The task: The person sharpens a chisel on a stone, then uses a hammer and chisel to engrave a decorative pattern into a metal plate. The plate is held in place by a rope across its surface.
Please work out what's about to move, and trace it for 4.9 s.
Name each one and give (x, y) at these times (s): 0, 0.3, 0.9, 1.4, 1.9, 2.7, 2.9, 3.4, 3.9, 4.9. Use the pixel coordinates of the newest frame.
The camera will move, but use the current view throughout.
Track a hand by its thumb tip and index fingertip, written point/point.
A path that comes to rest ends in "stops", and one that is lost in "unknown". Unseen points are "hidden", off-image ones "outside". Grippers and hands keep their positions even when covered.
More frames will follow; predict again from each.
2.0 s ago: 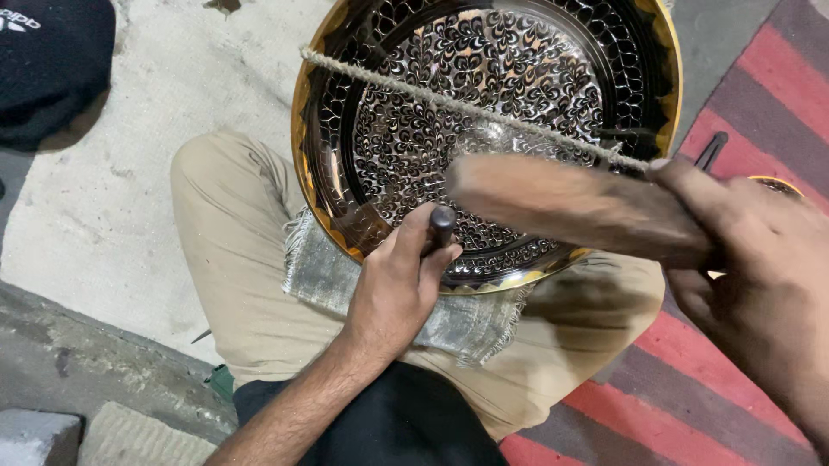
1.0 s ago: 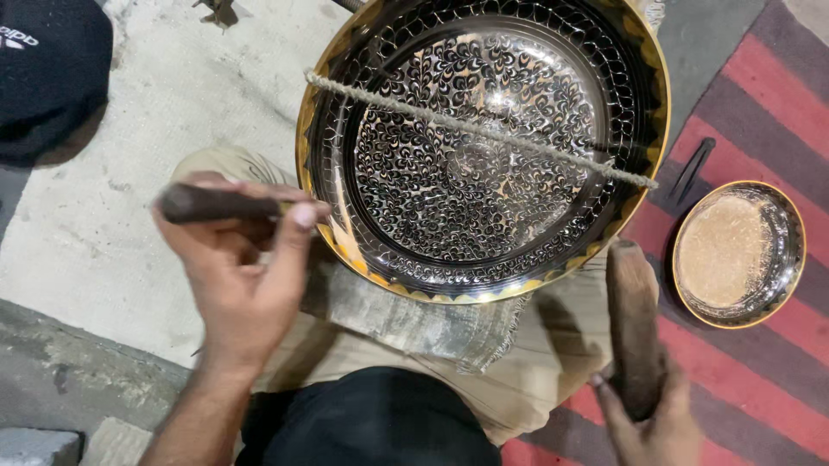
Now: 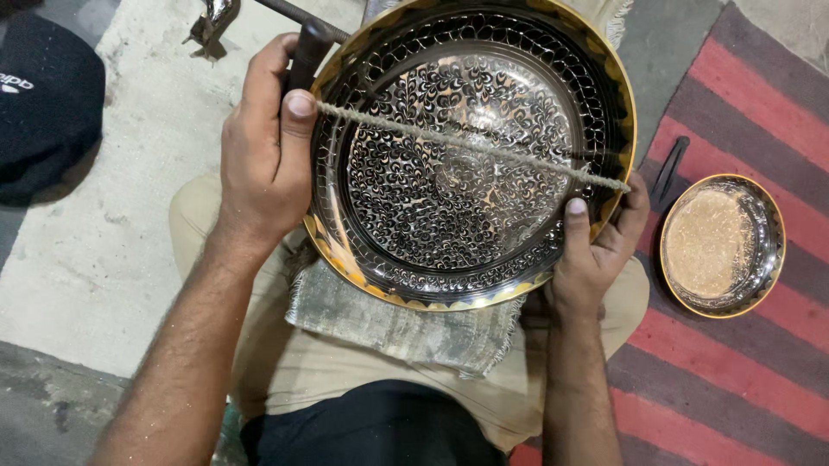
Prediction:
dark metal chisel: (304, 65) (287, 104) (288, 125) (306, 60) (366, 194) (464, 264) (467, 263) (470, 267) stops
wooden mallet stick: hidden hidden hidden hidden hidden (643, 386) (580, 347) (586, 327) (587, 335) (559, 337)
left hand: (297, 96)/(295, 51) (289, 132)/(290, 94) (289, 149)/(292, 113) (300, 89)/(306, 54) (364, 206)/(370, 165) (437, 287)/(475, 252) (436, 285)/(475, 251) (436, 288)/(473, 255) (439, 290)/(475, 259) (445, 295)/(477, 266)
right hand: (577, 207)/(626, 177) (594, 169)/(636, 137) (605, 202)/(653, 169) (631, 213)/(685, 176) (527, 296)/(524, 285) (557, 407)/(584, 388) (532, 385)/(567, 369) (533, 368)/(577, 335) (530, 373)/(574, 336) (531, 379)/(576, 347)

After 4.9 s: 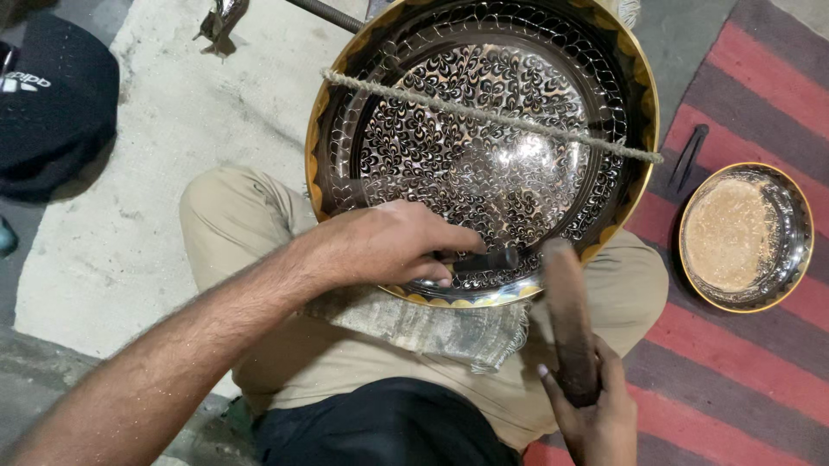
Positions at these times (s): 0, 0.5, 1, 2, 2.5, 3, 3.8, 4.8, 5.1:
dark metal chisel: (479, 261) (479, 258) (478, 262) (479, 264) (480, 263) (483, 272) (239, 111) (283, 85) (279, 144)
wooden mallet stick: (570, 330) (610, 328) (565, 316) (618, 339) (576, 333) (640, 361) (543, 383) (564, 321) (574, 293)
left hand: (453, 286)/(485, 256) (450, 283)/(481, 248) (451, 283)/(481, 253) (454, 284)/(483, 257) (455, 284)/(483, 256) (456, 284)/(485, 264) (300, 161)/(285, 137) (315, 84)/(318, 109) (309, 139)/(311, 122)
right hand: (542, 374)/(589, 341) (542, 359)/(585, 334) (543, 349)/(582, 334) (544, 363)/(593, 332) (559, 373)/(601, 336) (551, 372)/(594, 362) (523, 425)/(570, 385) (670, 161)/(664, 164) (662, 197)/(657, 183)

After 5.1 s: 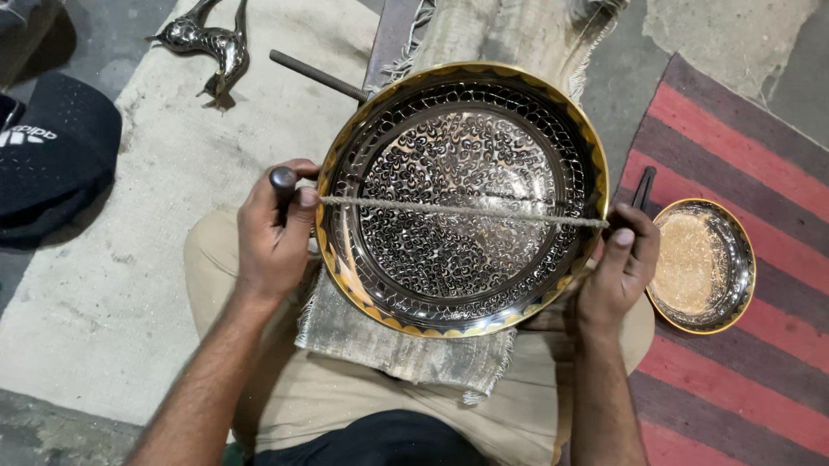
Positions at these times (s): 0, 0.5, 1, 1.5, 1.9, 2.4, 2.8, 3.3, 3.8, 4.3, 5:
dark metal chisel: (282, 192) (330, 251) (407, 274) (398, 274) (402, 272) (402, 270) (403, 276) (404, 279) (409, 270) (401, 281) (405, 280)
wooden mallet stick: (551, 320) (623, 334) (680, 345) (559, 235) (544, 214) (491, 239) (505, 246) (509, 248) (505, 241) (513, 250) (514, 231)
left hand: (310, 187)/(311, 172) (341, 276)/(347, 253) (415, 292)/(406, 257) (412, 289)/(399, 258) (414, 289)/(401, 259) (408, 290)/(400, 259) (409, 286)/(399, 268) (408, 289)/(400, 272) (409, 291)/(403, 257) (409, 292)/(400, 266) (419, 296)/(404, 262)
right hand: (618, 232)/(613, 220) (516, 322)/(517, 313) (676, 404)/(684, 386) (554, 321)/(577, 293) (588, 266)/(595, 202) (579, 280)/(546, 206) (582, 276)/(536, 209) (589, 273)/(538, 212) (588, 279)/(558, 209) (594, 262)/(555, 207) (593, 254)/(579, 202)

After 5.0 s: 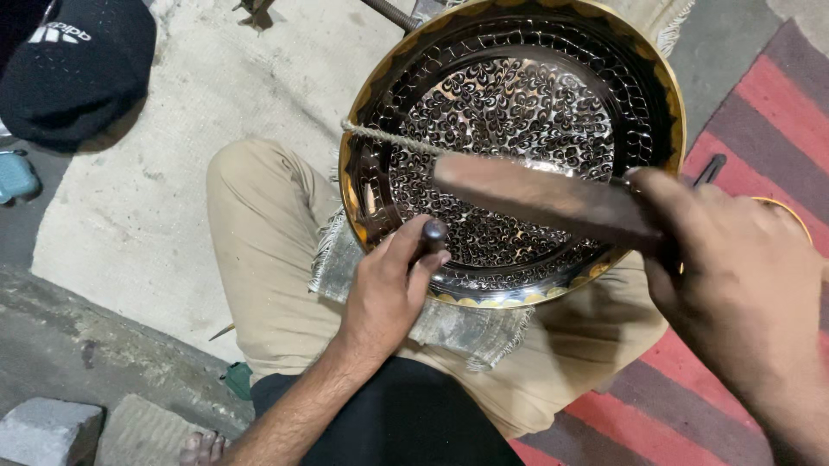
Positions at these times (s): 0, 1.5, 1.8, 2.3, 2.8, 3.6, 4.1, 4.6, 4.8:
dark metal chisel: (430, 238) (430, 245) (434, 235) (427, 249) (441, 248) (442, 241) stops
wooden mallet stick: (563, 205) (552, 223) (564, 196) (549, 229) (582, 217) (550, 222) (564, 213) (562, 223) (569, 215)
right hand: (645, 242)/(644, 181) (653, 247)/(601, 182) (625, 258)/(621, 168) (666, 244)/(603, 181) (623, 260)/(623, 189) (633, 271)/(613, 186) (620, 270)/(620, 175) (650, 266)/(618, 178) (627, 262)/(622, 176)

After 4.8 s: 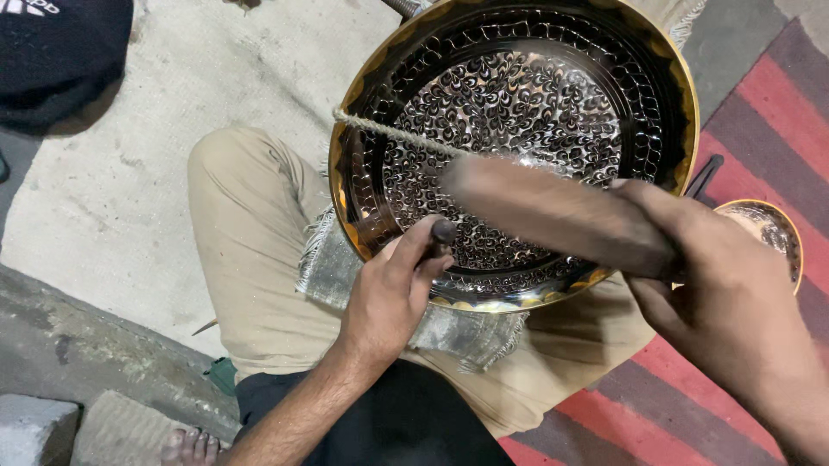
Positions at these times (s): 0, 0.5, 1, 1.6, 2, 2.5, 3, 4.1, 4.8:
dark metal chisel: (440, 237) (432, 238) (429, 256) (392, 214) (496, 273) (497, 271) (496, 269) (497, 274) (496, 277)
wooden mallet stick: (570, 220) (585, 223) (550, 233) (629, 258) (598, 359) (610, 351) (585, 347) (587, 333) (611, 359)
left hand: (439, 261)/(435, 217) (443, 264)/(430, 222) (443, 260)/(431, 233) (428, 238)/(406, 200) (470, 294)/(512, 266) (465, 295)/(513, 261) (468, 290)/(511, 260) (471, 295)/(514, 268) (469, 295)/(512, 268)
right hand: (628, 270)/(629, 181) (698, 257)/(645, 187) (643, 265)/(626, 175) (666, 334)/(687, 250) (527, 394)/(563, 383) (537, 371)/(589, 355) (524, 379)/(564, 365) (540, 369)/(579, 349) (556, 367)/(606, 351)

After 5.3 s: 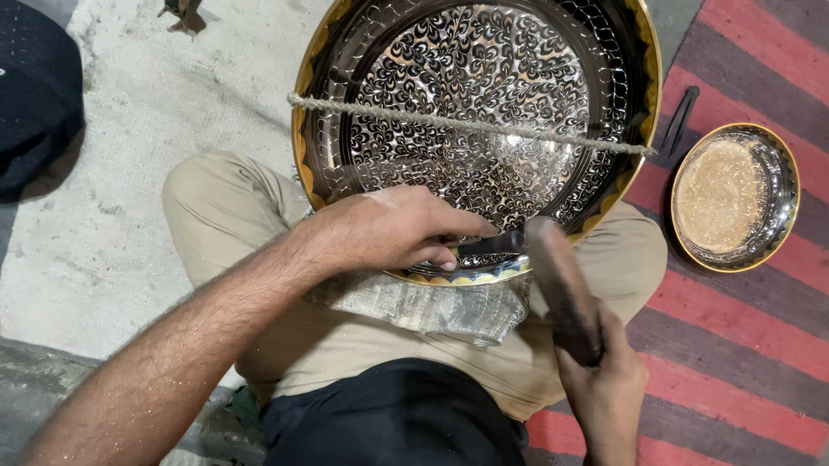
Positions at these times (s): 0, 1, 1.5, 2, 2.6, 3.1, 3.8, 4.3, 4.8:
wooden mallet stick: (565, 295) (569, 302) (578, 304) (623, 308) (574, 299) (594, 322) (620, 320) (572, 309) (600, 339)
right hand: (555, 338)/(593, 306) (579, 351)/(607, 312) (572, 347)/(616, 316) (558, 341)/(599, 315) (556, 337)/(591, 316) (555, 344)/(592, 320) (564, 332)/(605, 322) (578, 350)/(608, 322) (565, 346)/(597, 325)

